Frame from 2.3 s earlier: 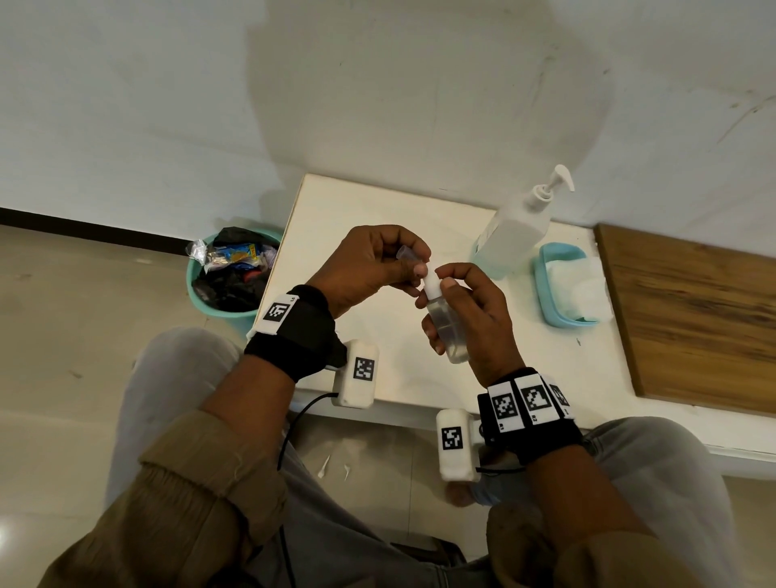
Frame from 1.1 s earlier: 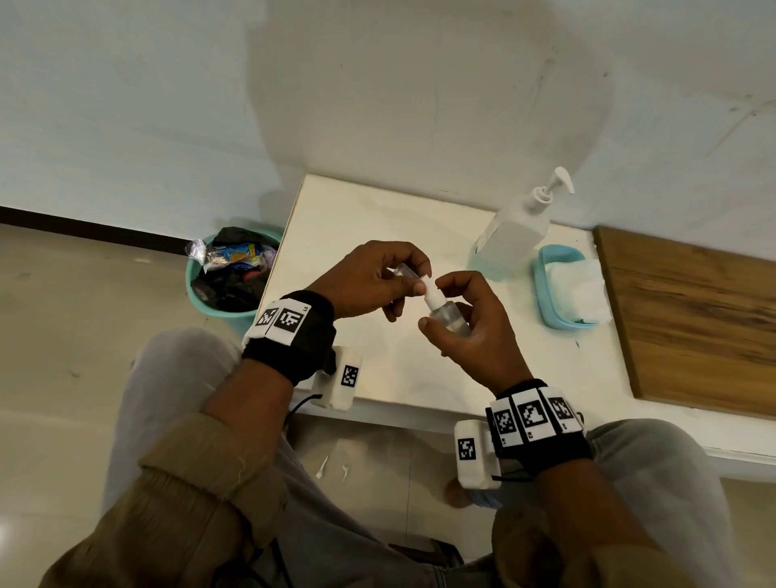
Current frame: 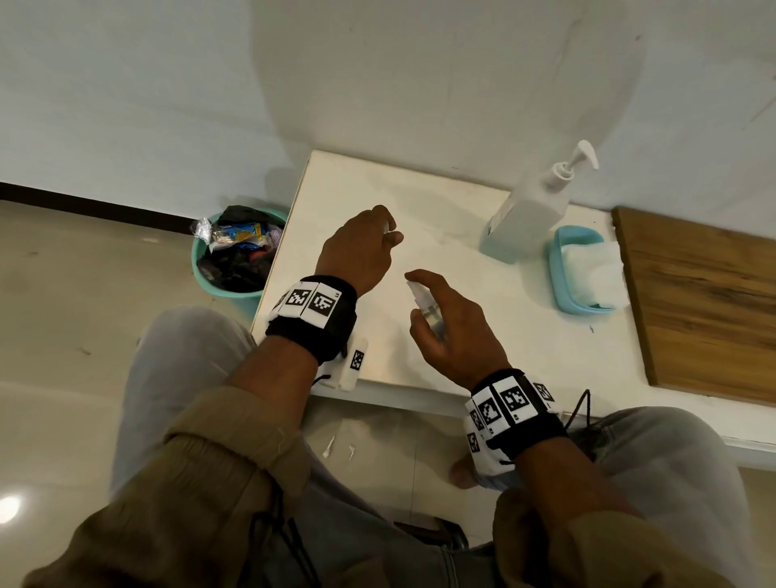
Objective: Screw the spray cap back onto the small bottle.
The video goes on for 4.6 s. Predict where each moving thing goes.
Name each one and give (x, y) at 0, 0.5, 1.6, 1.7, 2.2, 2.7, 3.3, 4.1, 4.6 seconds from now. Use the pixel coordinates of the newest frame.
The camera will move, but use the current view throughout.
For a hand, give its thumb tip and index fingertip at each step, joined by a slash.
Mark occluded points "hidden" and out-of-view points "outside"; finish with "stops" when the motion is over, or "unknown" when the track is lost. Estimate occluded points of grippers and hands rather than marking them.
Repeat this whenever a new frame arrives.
small clear spray bottle: (430, 314) (431, 327) (462, 313) (465, 311) (461, 315) (452, 322) (450, 318) (412, 215) (406, 200)
small clear plastic cap: (387, 228) (386, 226) (382, 226) (383, 226) (416, 244) (435, 284) (443, 289) (421, 194) (415, 179)
left hand: (391, 231)/(390, 228) (393, 228)/(387, 225) (391, 227)/(382, 224) (392, 227)/(383, 229) (430, 253)/(414, 246) (441, 299)/(431, 291) (447, 302)/(435, 298) (376, 266)/(362, 248) (346, 341)/(346, 260)
right hand: (415, 312)/(411, 274) (412, 325)/(408, 293) (447, 311)/(451, 279) (450, 311)/(459, 270) (442, 314)/(461, 266) (431, 320)/(438, 264) (435, 315)/(430, 280) (401, 231)/(414, 208) (395, 215)/(418, 190)

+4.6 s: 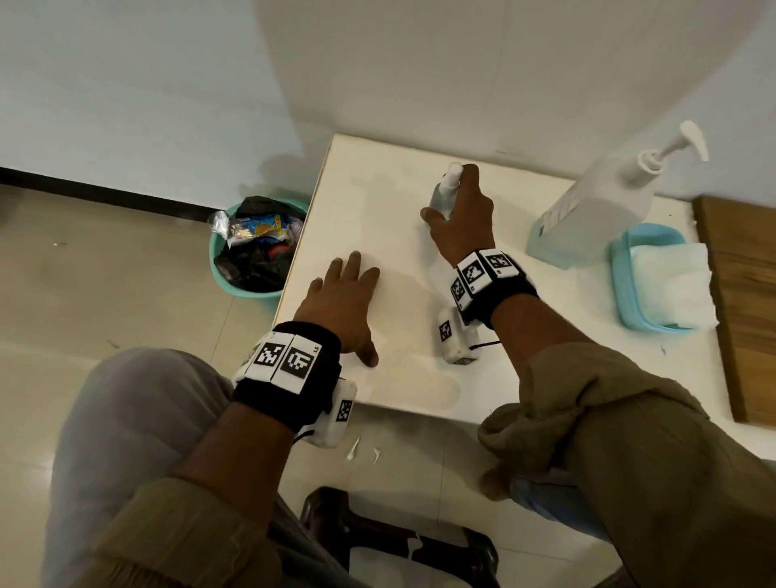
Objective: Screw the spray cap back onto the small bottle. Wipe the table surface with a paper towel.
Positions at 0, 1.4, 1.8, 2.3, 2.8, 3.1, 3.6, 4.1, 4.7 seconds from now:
white paper towel: (673, 285) (678, 286) (723, 279) (590, 308) (513, 322) (523, 353) (502, 335) (514, 325) (597, 285)
left hand: (370, 362)/(370, 266) (366, 368)/(376, 267) (367, 368)/(375, 266) (539, 294)/(532, 302) (512, 307)/(513, 302) (527, 314)/(541, 308) (501, 293)/(504, 293) (501, 294)/(504, 291) (374, 374)/(365, 266)
right hand: (427, 212)/(455, 182) (741, 282)/(734, 276) (775, 295)/(754, 269) (635, 317)/(626, 299) (572, 320)/(550, 313) (610, 326)/(507, 315) (544, 339)/(515, 313) (604, 317)/(511, 308) (591, 303)/(596, 290)

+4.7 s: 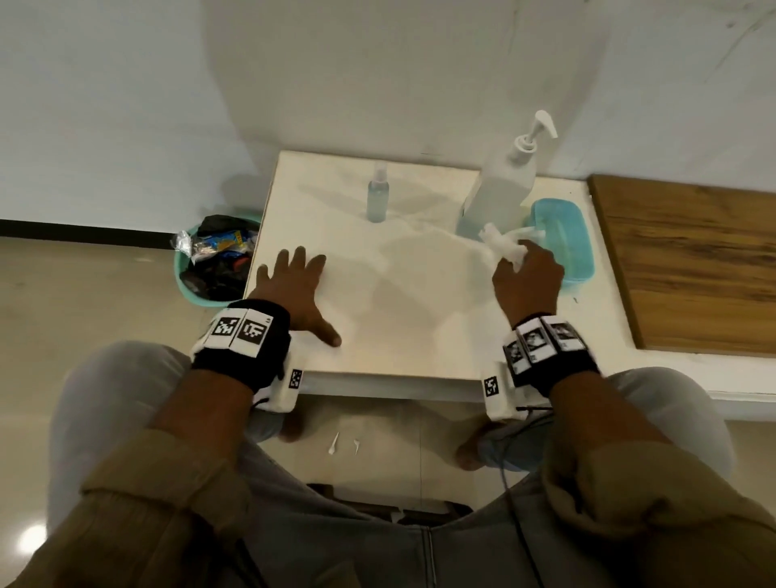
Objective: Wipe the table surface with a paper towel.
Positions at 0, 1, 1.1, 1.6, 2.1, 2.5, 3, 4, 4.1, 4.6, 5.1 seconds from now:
white paper towel: (506, 246) (329, 346) (338, 368) (452, 247) (370, 259) (319, 280) (325, 348) (294, 273) (301, 279) (364, 363) (407, 316)
left hand: (334, 344)/(317, 256) (316, 376)/(300, 262) (313, 376)/(300, 262) (312, 375)/(295, 263) (312, 373)/(288, 259) (312, 372)/(286, 254) (311, 372)/(290, 261) (314, 373)/(300, 278) (314, 373)/(300, 273) (321, 369)/(315, 273) (411, 304)/(389, 302)
right hand: (504, 261)/(509, 253) (352, 372)/(332, 354) (355, 381)/(338, 373) (460, 267)/(463, 256) (362, 279)/(370, 254) (330, 297)/(319, 267) (352, 369)/(327, 358) (304, 289)/(293, 263) (317, 299)/(299, 271) (377, 352)/(363, 358) (438, 300)/(433, 288)

